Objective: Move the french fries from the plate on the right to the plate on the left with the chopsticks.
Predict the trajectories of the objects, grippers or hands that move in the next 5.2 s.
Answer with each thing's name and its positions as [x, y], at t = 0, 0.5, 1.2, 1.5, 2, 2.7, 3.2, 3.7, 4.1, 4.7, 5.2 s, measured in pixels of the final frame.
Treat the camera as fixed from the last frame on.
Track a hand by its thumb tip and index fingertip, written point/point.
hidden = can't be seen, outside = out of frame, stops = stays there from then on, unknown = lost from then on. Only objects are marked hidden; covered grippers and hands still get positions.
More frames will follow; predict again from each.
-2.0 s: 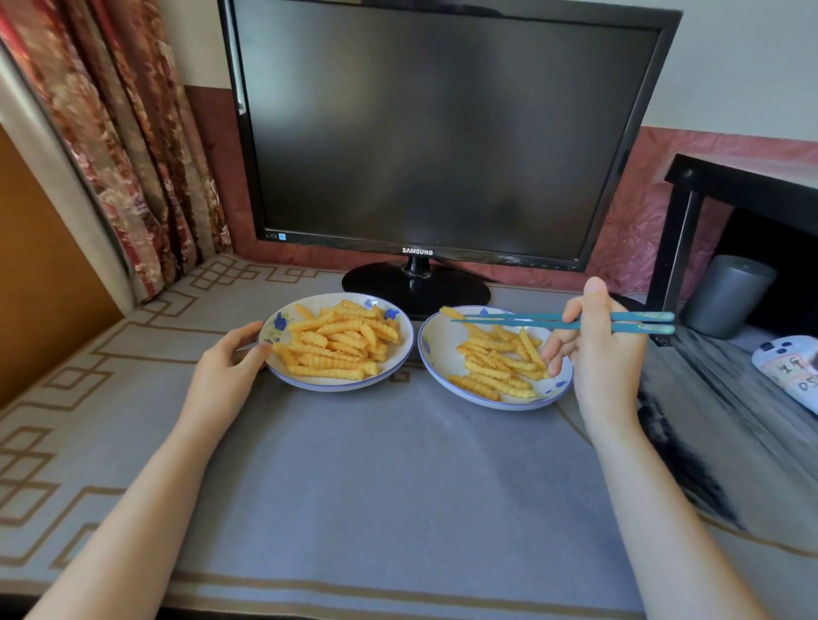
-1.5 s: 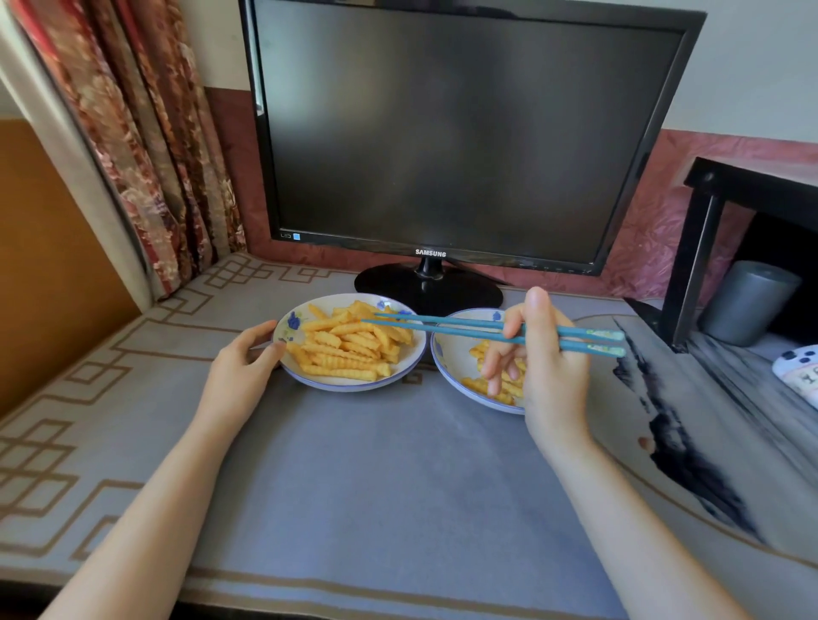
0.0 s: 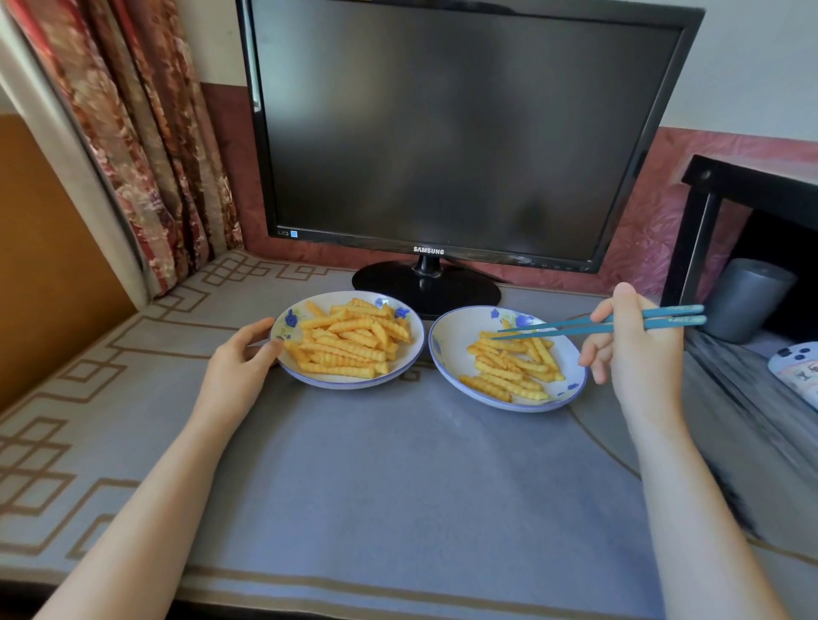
pair of teal chopsticks: [598, 323] [565, 325] [480, 325] [481, 324] [580, 320] [588, 318] [471, 328] [453, 344] [545, 321] [601, 329] [588, 330]
crinkle-cut french fry: [500, 343] [461, 332] [372, 309] stops
crinkle-cut french fry: [510, 335] [510, 335] [510, 335] [510, 335] [510, 335] [472, 301] [347, 310] [346, 330] stops
right hand: [625, 285]/[598, 319] [598, 282]/[573, 323] [507, 293]/[486, 328] [507, 293]/[488, 329] [605, 281]/[581, 317] [622, 279]/[590, 317] [509, 292]/[485, 336] [478, 308]/[461, 350] [578, 283]/[553, 321] [625, 294]/[608, 319] [618, 279]/[593, 324]

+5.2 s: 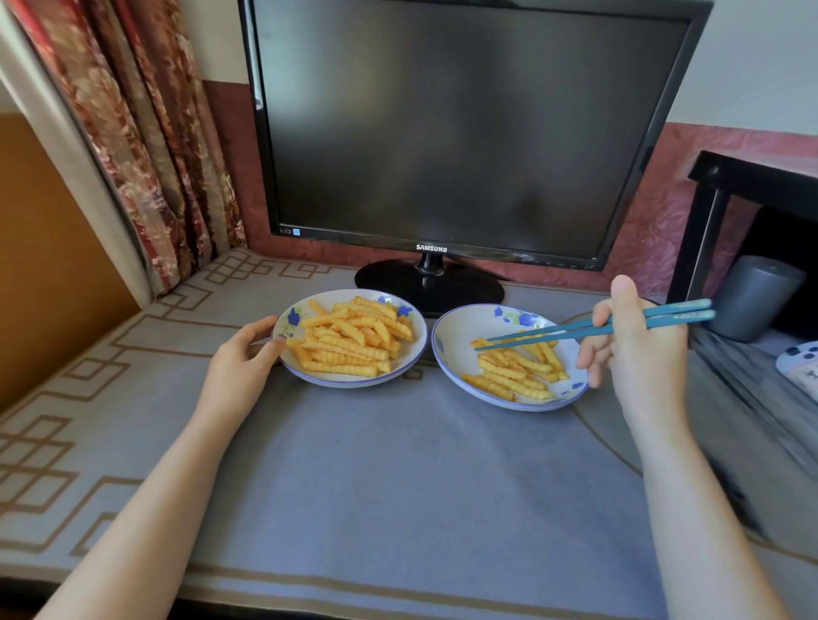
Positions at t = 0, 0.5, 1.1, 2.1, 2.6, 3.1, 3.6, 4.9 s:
pair of teal chopsticks: [593, 329] [560, 328] [596, 330] [482, 341] [563, 322] [567, 330] [523, 325] [576, 326]
crinkle-cut french fry: [492, 344] [466, 334] [470, 334] [363, 321] [369, 329] stops
crinkle-cut french fry: [495, 355] [495, 355] [495, 355] [495, 355] [495, 355] [461, 337] [389, 311] [384, 311]
right hand: [624, 276]/[598, 322] [584, 283]/[564, 322] [630, 286]/[605, 324] [511, 305]/[490, 348] [593, 282]/[567, 320] [590, 289]/[568, 327] [570, 286]/[544, 329] [606, 284]/[586, 322]

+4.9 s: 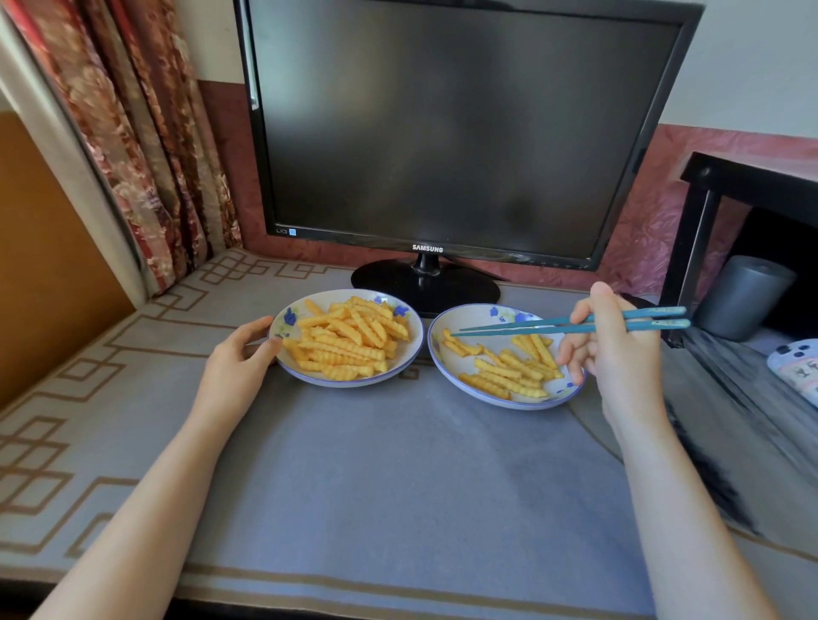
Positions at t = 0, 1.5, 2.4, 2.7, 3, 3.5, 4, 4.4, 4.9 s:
pair of teal chopsticks: [571, 325] [461, 354] [573, 331] [576, 320] [528, 331] [549, 323] [595, 329] [618, 333] [590, 322]
crinkle-cut french fry: [452, 341] [339, 369] [336, 369] hidden hidden hidden hidden hidden hidden
crinkle-cut french fry: [472, 349] hidden [460, 349] [443, 321] [398, 343] [390, 348] hidden hidden hidden
crinkle-cut french fry: [495, 359] [495, 359] [495, 359] [495, 359] [495, 359] [495, 359] [495, 359] [492, 357] [464, 337]
right hand: [601, 284]/[581, 321] [488, 309]/[476, 355] [596, 286]/[580, 328] [615, 275]/[589, 319] [562, 284]/[542, 329] [586, 279]/[564, 321] [622, 285]/[603, 321] [651, 285]/[628, 322] [627, 273]/[601, 319]

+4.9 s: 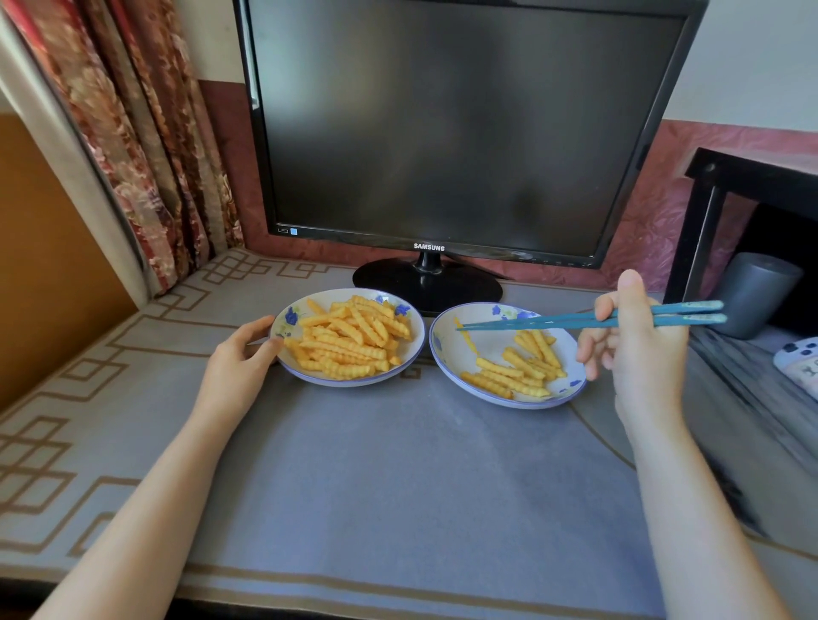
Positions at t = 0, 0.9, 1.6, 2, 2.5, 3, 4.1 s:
pair of teal chopsticks: [593, 321] [511, 336] [596, 318] [639, 320] [637, 323] [601, 321] [605, 314]
crinkle-cut french fry: [465, 336] [389, 352] [388, 357] hidden hidden hidden hidden
crinkle-cut french fry: [543, 348] [543, 348] [543, 348] [543, 348] [545, 347] [508, 336] [468, 314]
right hand: [630, 271]/[604, 317] [545, 285]/[524, 331] [631, 272]/[602, 312] [664, 283]/[638, 314] [658, 287]/[634, 317] [633, 270]/[604, 316] [650, 268]/[614, 311]

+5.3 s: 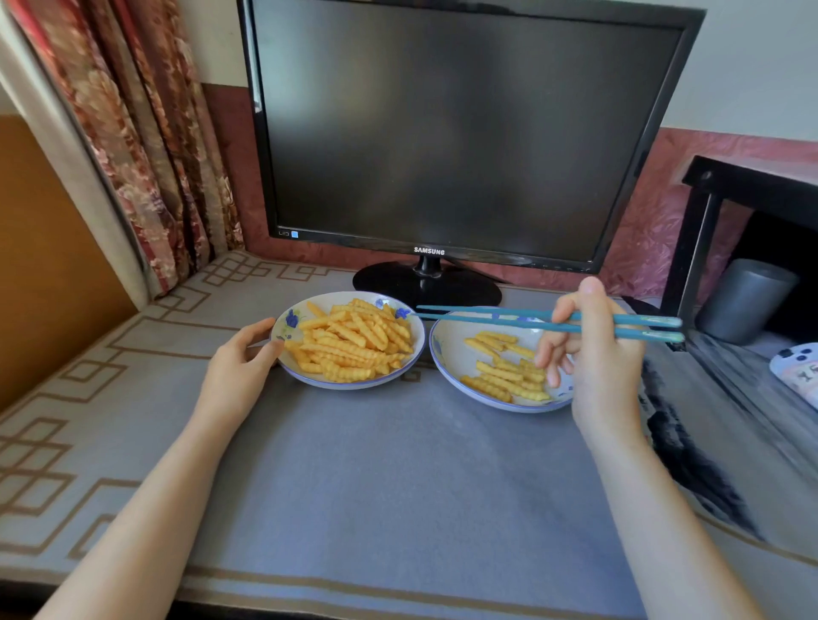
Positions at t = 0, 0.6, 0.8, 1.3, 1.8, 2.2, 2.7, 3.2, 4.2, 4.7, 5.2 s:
pair of teal chopsticks: [550, 321] [597, 330] [594, 331] [514, 325] [468, 349] [581, 322] [600, 329] [586, 320] [584, 323] [603, 330] [494, 329]
crinkle-cut french fry: [482, 348] [484, 347] [485, 345] [378, 323] [356, 358] [357, 360] hidden hidden hidden hidden hidden
crinkle-cut french fry: [498, 337] [498, 337] [498, 337] [498, 337] [498, 337] [498, 337] [499, 336] [459, 302] [390, 316] hidden hidden
crinkle-cut french fry: [489, 341] [489, 341] [489, 341] [489, 341] [489, 341] [489, 341] [489, 341] [489, 341] [489, 341] [487, 343] [362, 317]
right hand: [587, 282]/[561, 321] [624, 286]/[604, 325] [622, 284]/[599, 327] [562, 281]/[535, 327] [500, 305]/[484, 351] [612, 280]/[585, 318] [631, 292]/[603, 325] [620, 282]/[589, 318] [611, 286]/[588, 319] [635, 283]/[606, 324] [541, 289]/[512, 333]

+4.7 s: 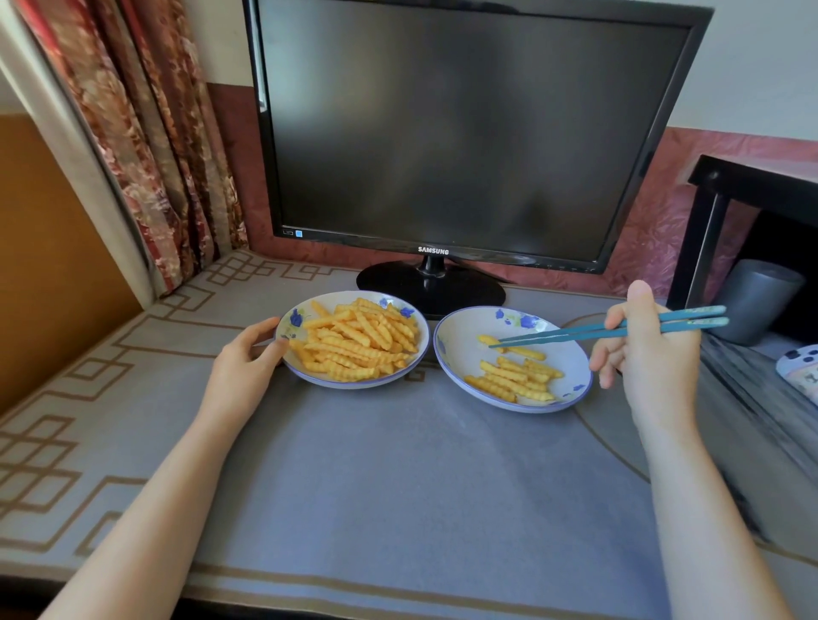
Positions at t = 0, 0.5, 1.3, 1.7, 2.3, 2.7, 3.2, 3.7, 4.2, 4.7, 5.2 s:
pair of teal chopsticks: [608, 330] [499, 329] [471, 340] [590, 324] [644, 333] [637, 321] [485, 333] [489, 339] [616, 331] [619, 335] [583, 334]
crinkle-cut french fry: [492, 343] [367, 317] [353, 330] hidden hidden hidden hidden hidden hidden hidden hidden
crinkle-cut french fry: [527, 353] [527, 353] [527, 353] [527, 353] [526, 352] [498, 325] [361, 340] [368, 350] [370, 353] hidden hidden
crinkle-cut french fry: [504, 372] [504, 372] [504, 372] [504, 372] [504, 372] [504, 372] [504, 372] [504, 372] [504, 372] [499, 369] [471, 356]
right hand: [641, 283]/[611, 325] [546, 288]/[518, 333] [499, 302]/[480, 346] [624, 279]/[600, 316] [670, 285]/[645, 321] [680, 274]/[644, 316] [526, 289]/[505, 336] [530, 293]/[510, 338] [649, 281]/[630, 321] [647, 279]/[628, 327] [606, 284]/[589, 329]

